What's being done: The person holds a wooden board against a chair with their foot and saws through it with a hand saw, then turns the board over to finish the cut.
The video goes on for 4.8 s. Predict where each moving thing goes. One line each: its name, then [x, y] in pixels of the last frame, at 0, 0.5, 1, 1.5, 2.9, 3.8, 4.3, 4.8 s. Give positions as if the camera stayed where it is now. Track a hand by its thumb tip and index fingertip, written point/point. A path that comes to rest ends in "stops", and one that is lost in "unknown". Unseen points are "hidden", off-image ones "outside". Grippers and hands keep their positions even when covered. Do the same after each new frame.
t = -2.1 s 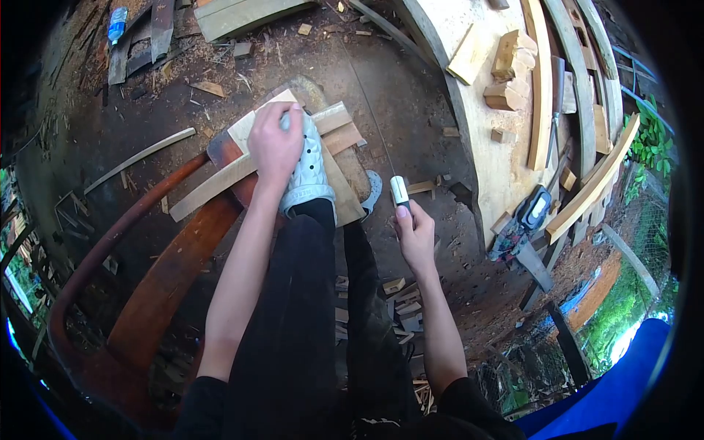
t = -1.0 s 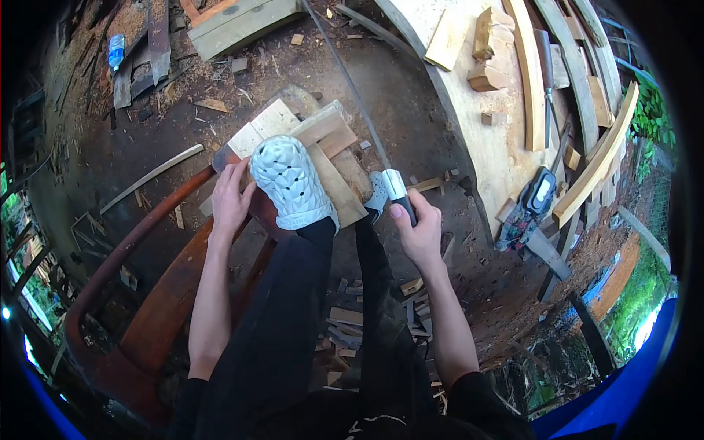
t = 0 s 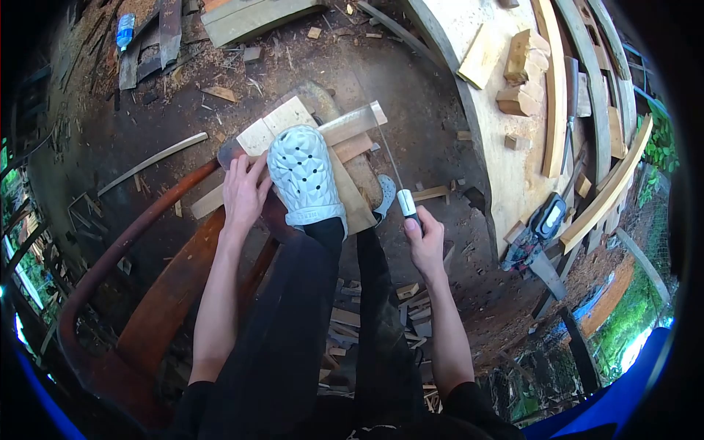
hand saw with white and black handle: [383, 137] [368, 112] [371, 118] [376, 125] [378, 127] [377, 123] [385, 139] [382, 136]
left hand: [267, 181]/[266, 153] [265, 172]/[265, 150] [333, 109]/[320, 116] [327, 108]/[318, 115] stops
right hand: [402, 219]/[407, 226] [384, 199]/[395, 191] [386, 183]/[395, 189] [398, 205]/[406, 210] [398, 202]/[407, 211] [392, 199]/[401, 207] [402, 213]/[413, 224] [401, 212]/[412, 222]

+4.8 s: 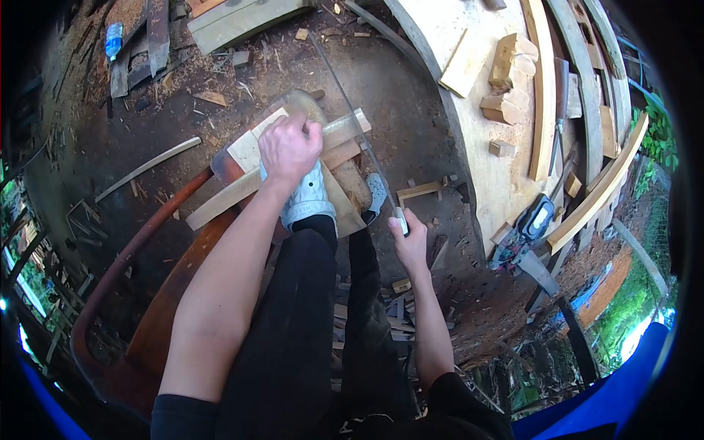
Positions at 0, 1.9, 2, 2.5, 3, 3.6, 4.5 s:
hand saw with white and black handle: [367, 143] [355, 116] [348, 105] [372, 157] [347, 102] [375, 154] [364, 130]
right hand: [387, 218]/[399, 226] [377, 187]/[388, 201] [370, 171]/[381, 187] [386, 231]/[396, 238] [369, 169]/[382, 184] [392, 226]/[401, 236] [382, 198]/[389, 212]

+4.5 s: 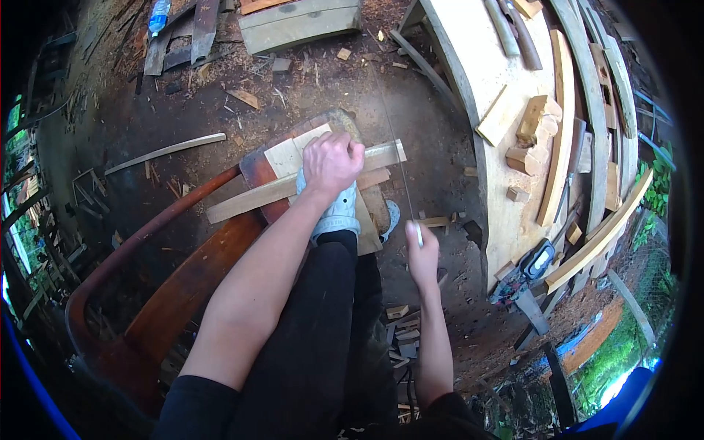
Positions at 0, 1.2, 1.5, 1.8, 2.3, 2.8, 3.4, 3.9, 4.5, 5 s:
hand saw with white and black handle: [399, 159] [406, 198] [406, 194] [398, 149] [407, 191] [406, 204] [399, 145] [418, 224] [414, 216] [406, 163]
right hand: [406, 225]/[409, 239] [409, 273]/[414, 280] [410, 264]/[410, 273] [404, 207]/[409, 221] [417, 258]/[416, 266] [412, 276]/[413, 278] [404, 198]/[403, 213] [428, 307]/[417, 319] [420, 304]/[416, 314] [425, 221]/[418, 250]

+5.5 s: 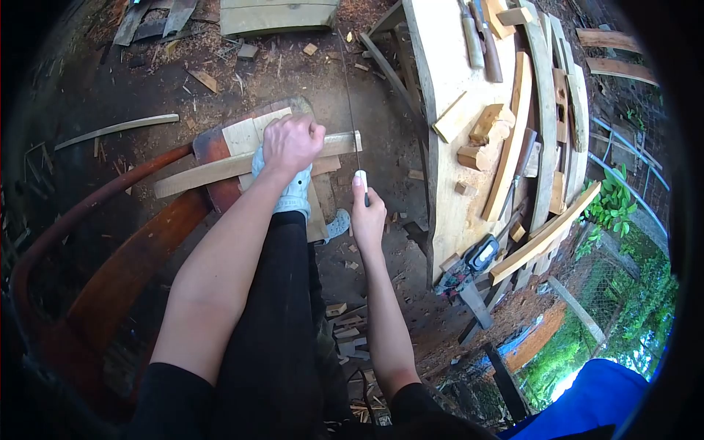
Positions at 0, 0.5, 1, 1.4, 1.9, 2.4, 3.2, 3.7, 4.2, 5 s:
hand saw with white and black handle: [354, 132] [373, 238] [353, 125] [355, 129] [353, 120] [353, 121] [350, 117] [371, 198] [351, 123] [365, 176]
right hand: [357, 179]/[357, 203] [382, 322]/[377, 332] [360, 168]/[356, 197] [363, 175]/[359, 208] [358, 172]/[355, 194] [358, 169]/[353, 197] [356, 170]/[353, 196] [387, 284]/[381, 301] [359, 168]/[355, 193] [381, 250]/[378, 271]

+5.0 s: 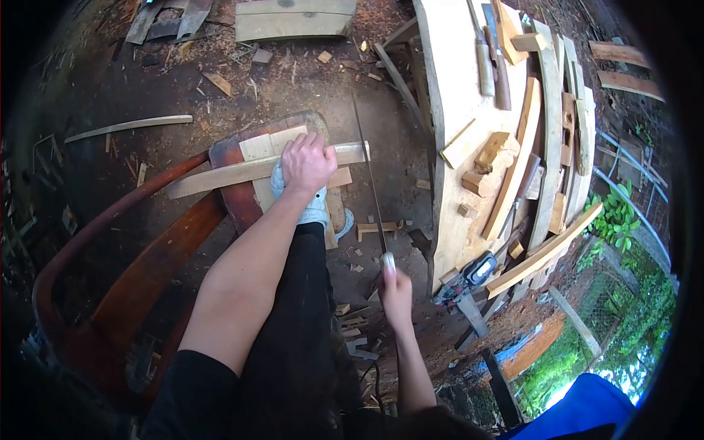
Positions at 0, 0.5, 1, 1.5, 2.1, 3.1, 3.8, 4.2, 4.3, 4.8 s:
hand saw with white and black handle: [374, 196] [367, 156] [370, 193] [369, 173] [361, 133] [366, 150] [362, 132] [371, 179] [381, 215] [363, 140]
right hand: [386, 265]/[382, 283] [373, 210]/[366, 225] [371, 257]/[370, 268] [375, 230]/[366, 256] [372, 169]/[367, 202] [372, 206]/[366, 229] [369, 176]/[365, 203] [383, 239]/[377, 266] [398, 288]/[390, 313] [370, 177]/[366, 207]

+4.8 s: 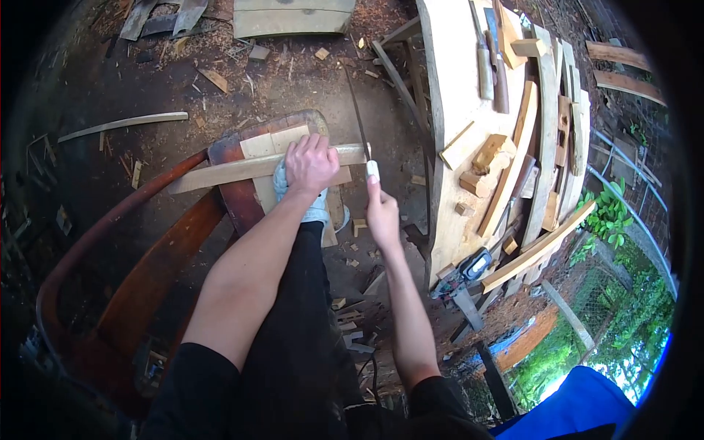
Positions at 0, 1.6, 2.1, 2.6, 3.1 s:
hand saw with white and black handle: [364, 141] [363, 131] [383, 215] [369, 138] [365, 130]
right hand: [371, 178]/[367, 206] [370, 161]/[362, 192] [403, 295]/[392, 320] [372, 172]/[363, 198] [378, 161]/[370, 187]

